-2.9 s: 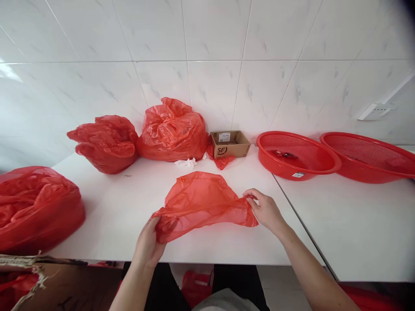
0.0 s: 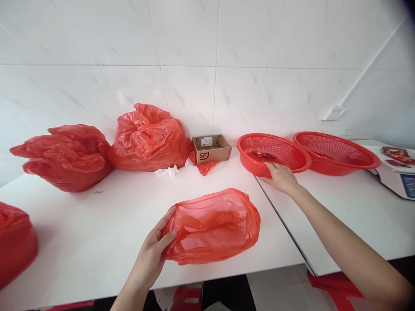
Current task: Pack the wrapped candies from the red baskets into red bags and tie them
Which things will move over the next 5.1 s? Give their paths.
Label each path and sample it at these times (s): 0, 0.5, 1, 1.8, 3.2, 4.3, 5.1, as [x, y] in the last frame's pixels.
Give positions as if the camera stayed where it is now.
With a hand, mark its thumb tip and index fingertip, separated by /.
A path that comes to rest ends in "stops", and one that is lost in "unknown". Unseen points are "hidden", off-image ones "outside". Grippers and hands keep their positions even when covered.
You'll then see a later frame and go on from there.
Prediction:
red plastic bag: [213, 227] [218, 242] [223, 249] [228, 236] [222, 233] [196, 253] [189, 218]
red basket with white label: [272, 155] [271, 180] [273, 180] [273, 180] [273, 180] [267, 168] [279, 172]
handful of wrapped candies: [266, 155] [266, 155] [270, 192] [240, 196] [224, 227] [224, 227] hidden
red and white wrapped candy: hidden [242, 171] [242, 171] [242, 171] [245, 164] [198, 248] hidden
left hand: [177, 226]/[176, 208] [179, 231]/[179, 212] [182, 232]/[182, 214] [192, 227]/[185, 209] [177, 240]/[167, 224] [143, 250]/[147, 246] [125, 171]/[134, 156]
right hand: [260, 175]/[260, 164] [262, 184]/[263, 164] [262, 195]/[260, 188] [243, 200]/[237, 191] [242, 164]/[238, 164] [266, 192]/[261, 181] [242, 158]/[244, 158]

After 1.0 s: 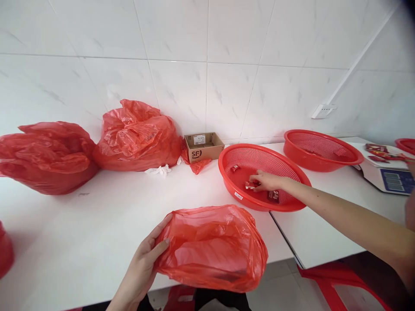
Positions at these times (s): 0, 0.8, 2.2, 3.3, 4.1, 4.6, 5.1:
red plastic bag: [213, 248] [218, 234] [213, 232] [183, 254] [172, 219] [163, 206] [161, 216]
red basket with white label: [263, 176] [263, 176] [263, 176] [257, 164] [264, 167] stops
handful of wrapped candies: [261, 188] [229, 194] [214, 226] [214, 226] hidden hidden hidden
red and white wrapped candy: [234, 168] [234, 168] [234, 162] [186, 248] hidden hidden hidden
left hand: [170, 233]/[172, 214] [181, 227]/[175, 209] [165, 242]/[156, 225] [125, 255]/[132, 249] [97, 172]/[109, 156] [180, 169]/[184, 156] [169, 158]/[161, 181]
right hand: [253, 191]/[251, 184] [232, 197]/[227, 189] [232, 162]/[229, 162] [255, 189]/[251, 178] [229, 156]/[231, 156] [164, 153]/[169, 151] [166, 168]/[173, 165]

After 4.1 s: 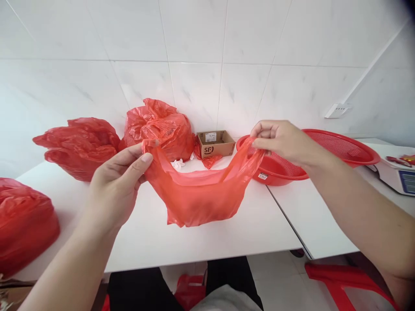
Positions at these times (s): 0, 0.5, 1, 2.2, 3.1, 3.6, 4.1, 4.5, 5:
red plastic bag: [202, 194] [193, 185] [191, 193] [199, 179] [196, 195] [197, 211] [198, 208] [192, 201] [194, 219]
left hand: [151, 151]/[156, 140] [208, 154]/[208, 145] [197, 146]/[190, 165] [180, 190]/[190, 188] [197, 174]/[196, 190] [195, 183]/[197, 194] [193, 186]/[197, 183] [195, 201]/[194, 197] [185, 191]/[182, 189]
right hand: [248, 146]/[250, 146] [195, 141]/[199, 139] [196, 154]/[201, 152] [210, 146]/[214, 155] [192, 202]/[195, 182] [202, 191]/[193, 192] [207, 171]/[212, 180] [202, 187]/[202, 180] [191, 199]/[191, 200]

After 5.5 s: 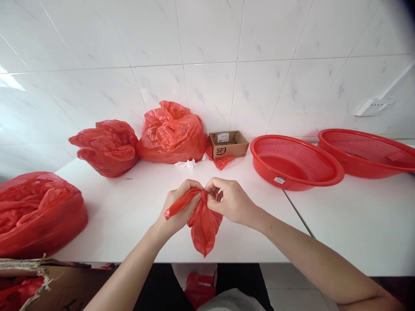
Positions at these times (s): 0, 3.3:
red plastic bag: [204, 222] outside
left hand: [200, 192]/[201, 192] outside

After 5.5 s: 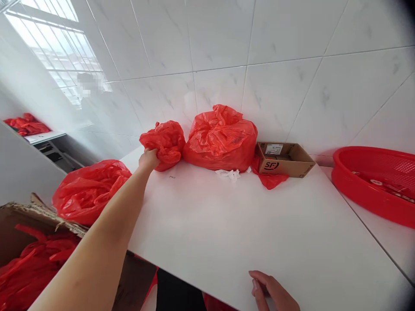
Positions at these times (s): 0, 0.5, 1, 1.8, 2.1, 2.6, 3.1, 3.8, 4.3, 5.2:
small bundle of red plastic bags: [164, 144] [183, 177] [207, 189] [185, 173] [181, 168] [183, 176] stops
red plastic bag: hidden hidden [226, 177] [227, 198] [227, 198] [228, 208] [309, 266] [318, 254] [301, 240] [311, 241]
left hand: [165, 158]/[160, 151] [183, 200]/[179, 197] [217, 228]/[220, 208] [199, 206]/[206, 198] [186, 204]/[198, 201] [199, 228]/[202, 222] [299, 275]/[307, 257] [282, 222]/[281, 221] [299, 236]/[293, 234] [294, 242]/[290, 235]

